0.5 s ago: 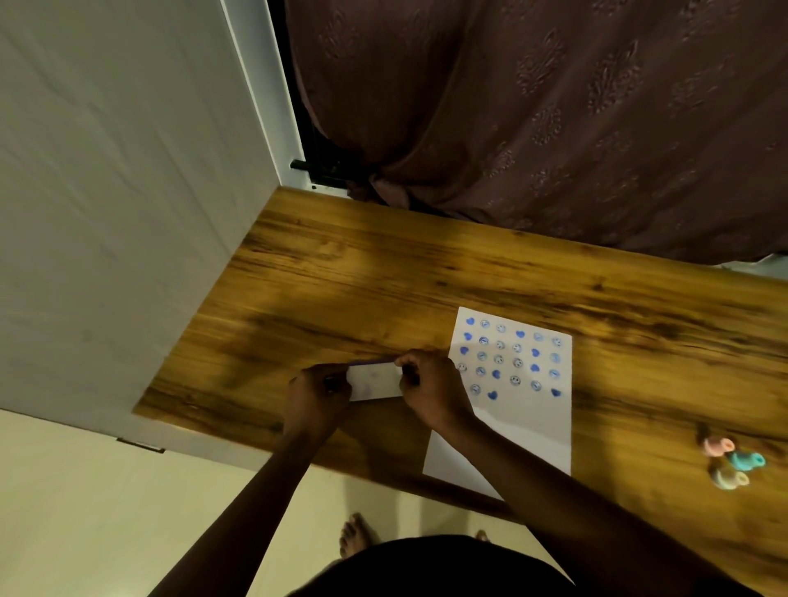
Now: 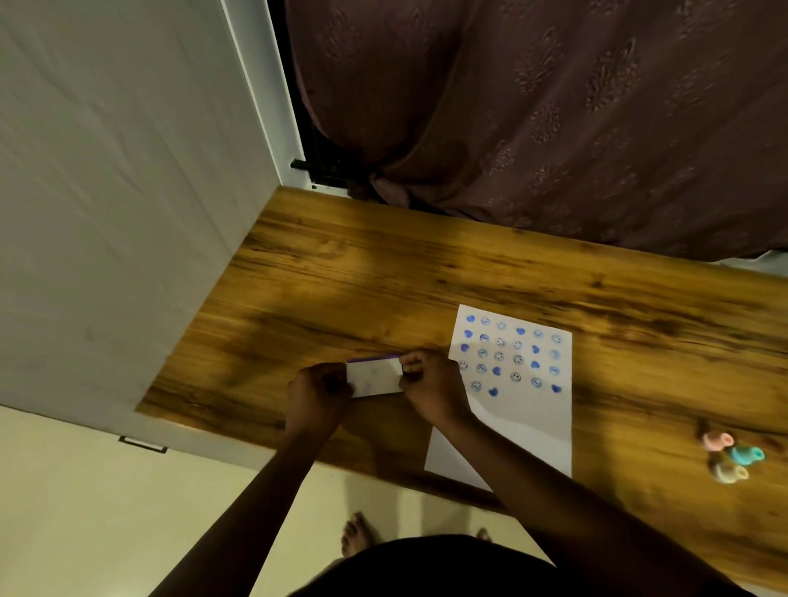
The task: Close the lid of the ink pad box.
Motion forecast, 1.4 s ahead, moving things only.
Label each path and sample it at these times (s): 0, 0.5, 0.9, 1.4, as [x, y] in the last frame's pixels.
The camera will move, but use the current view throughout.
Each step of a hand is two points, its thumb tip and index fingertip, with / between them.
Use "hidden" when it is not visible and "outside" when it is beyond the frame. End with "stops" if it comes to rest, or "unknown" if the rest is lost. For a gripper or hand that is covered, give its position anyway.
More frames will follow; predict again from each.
white ink pad box: [374, 377] [410, 347] [522, 340] [636, 374]
left hand: [347, 386]/[347, 375] [386, 359]/[382, 341] [491, 348]/[487, 327] [596, 375]/[595, 350]
right hand: [404, 378]/[403, 362] [441, 352]/[443, 332] [559, 352]/[563, 335] [678, 391]/[681, 372]

